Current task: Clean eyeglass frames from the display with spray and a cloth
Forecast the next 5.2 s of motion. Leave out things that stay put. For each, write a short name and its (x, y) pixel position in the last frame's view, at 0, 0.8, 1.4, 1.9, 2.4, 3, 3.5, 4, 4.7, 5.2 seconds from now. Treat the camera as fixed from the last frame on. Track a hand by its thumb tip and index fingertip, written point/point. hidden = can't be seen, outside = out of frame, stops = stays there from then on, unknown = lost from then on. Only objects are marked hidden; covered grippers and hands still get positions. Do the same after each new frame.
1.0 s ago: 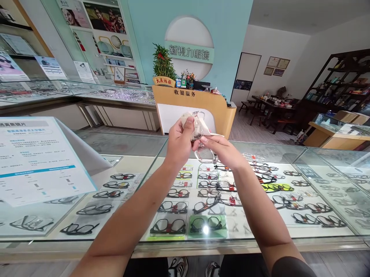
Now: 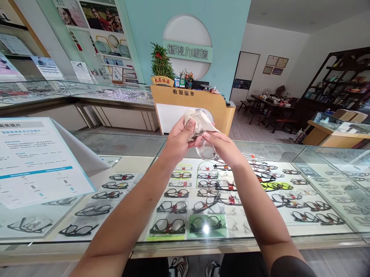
clear-framed eyeglasses: (203, 136) (201, 134) (212, 120) (210, 121) (212, 121) (219, 119) (212, 122) stops
beige cleaning cloth: (198, 123) (194, 123) (204, 143) (204, 144) (204, 142) (209, 139) (201, 137) (203, 142) stops
left hand: (199, 119)/(201, 122) (182, 104)/(194, 114) (207, 123)/(211, 136) (211, 127)/(211, 139) (218, 135)/(213, 138) (221, 139)/(219, 132) (211, 125)/(209, 134) (208, 123)/(210, 137) (220, 139)/(214, 133) (206, 122)/(208, 136)
right hand: (201, 132)/(194, 147) (202, 130)/(189, 141) (215, 121)/(201, 122) (210, 123)/(195, 123) (212, 120)/(198, 120) (222, 117)/(207, 115) (212, 122)/(196, 120) (215, 120)/(199, 120) (215, 119)/(201, 120) (212, 122)/(196, 121)

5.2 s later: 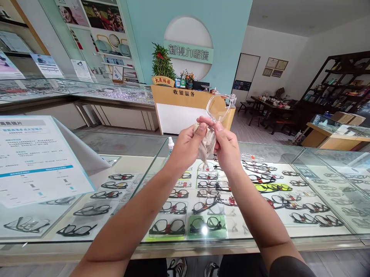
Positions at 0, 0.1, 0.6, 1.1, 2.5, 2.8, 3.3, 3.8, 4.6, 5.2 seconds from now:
clear-framed eyeglasses: (216, 121) (217, 120) (221, 122) (216, 131) (216, 139) (203, 113) (206, 113) (207, 110) (209, 112) (209, 114)
beige cleaning cloth: (206, 144) (205, 145) (188, 155) (183, 170) (179, 171) stops
left hand: (208, 122)/(210, 137) (210, 124)/(209, 138) (200, 140)/(194, 147) (198, 159)/(191, 158) (209, 144)/(201, 119) (197, 125)/(176, 101) (196, 122)/(177, 100) (193, 124)/(174, 95) (197, 121)/(187, 104) (198, 122)/(189, 105)
right hand: (215, 123)/(198, 121) (220, 120)/(206, 120) (227, 117)/(213, 124) (218, 126)/(208, 141) (231, 120)/(216, 140) (230, 124)/(234, 108) (219, 127)/(237, 105) (222, 126)/(239, 105) (221, 121)/(231, 109) (219, 123)/(227, 110)

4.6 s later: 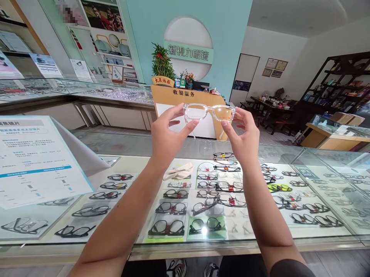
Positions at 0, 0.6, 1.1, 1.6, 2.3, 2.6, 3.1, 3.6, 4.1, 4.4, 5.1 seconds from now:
right hand: (221, 122)/(231, 110) (219, 124)/(227, 111) (219, 126)/(226, 116) (216, 127)/(226, 119) (216, 129)/(227, 120) (215, 128)/(226, 120) (216, 127)/(228, 119) (219, 128)/(234, 114) (218, 128)/(235, 112) stops

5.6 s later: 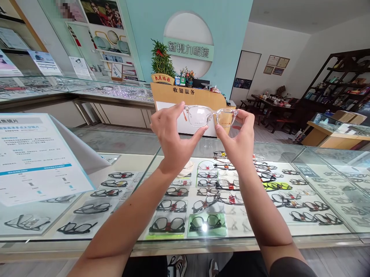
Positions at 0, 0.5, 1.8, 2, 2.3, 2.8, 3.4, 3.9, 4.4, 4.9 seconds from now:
left hand: (207, 129)/(185, 105) (209, 128)/(184, 105) (208, 129)/(188, 104) (206, 127)/(186, 103) (202, 124)/(185, 101) (202, 126)/(182, 99) (205, 126)/(186, 104) (202, 125)/(181, 101) (198, 123)/(180, 100) (201, 125)/(184, 101)
right hand: (217, 127)/(234, 113) (218, 127)/(235, 117) (218, 127)/(232, 116) (216, 127)/(234, 115) (215, 126)/(238, 112) (213, 127)/(238, 111) (215, 126)/(237, 109) (213, 126)/(234, 111) (218, 123)/(235, 109) (240, 114)/(234, 115)

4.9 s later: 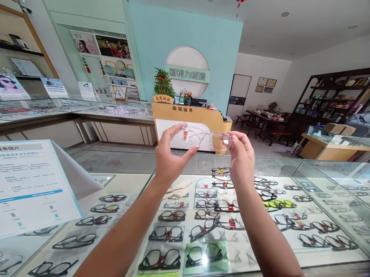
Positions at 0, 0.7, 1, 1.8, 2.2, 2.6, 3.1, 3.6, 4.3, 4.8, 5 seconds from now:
clear-framed eyeglasses: (208, 138) (208, 140) (206, 143) (208, 151) (209, 143) (202, 143) (217, 157) (228, 170) (234, 193) stops
left hand: (198, 146)/(182, 125) (199, 148)/(184, 126) (203, 153)/(195, 130) (206, 162)/(199, 133) (203, 148)/(200, 147) (204, 145)/(204, 147) (218, 159)/(216, 161) (229, 173)/(225, 173) (230, 192)/(228, 193) (234, 190)/(231, 189) (236, 190)/(231, 190)
right hand: (233, 135)/(228, 136) (237, 135)/(232, 135) (221, 144)/(218, 145) (214, 153)/(213, 157) (214, 146)/(212, 148) (204, 152)/(200, 148) (221, 163)/(228, 162) (230, 176)/(235, 176) (244, 163)/(256, 178) (239, 164)/(251, 179) (238, 165)/(250, 181)

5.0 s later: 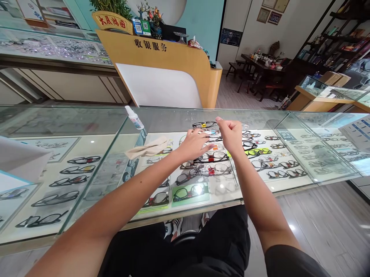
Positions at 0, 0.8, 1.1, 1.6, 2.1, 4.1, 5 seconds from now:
black-framed eyeglasses: (209, 138) (188, 127) (187, 131) (183, 135) (183, 137) (180, 131) (182, 138)
left hand: (214, 144)/(211, 144) (183, 143)/(190, 127) (184, 151)/(190, 132) (186, 155)/(187, 134) (180, 144)/(180, 140) (174, 138)/(176, 135) (179, 143)/(180, 141)
right hand: (216, 116)/(230, 134) (186, 136)/(190, 137) (187, 137)/(192, 135) (183, 143)/(188, 145) (187, 146)/(198, 149) unknown

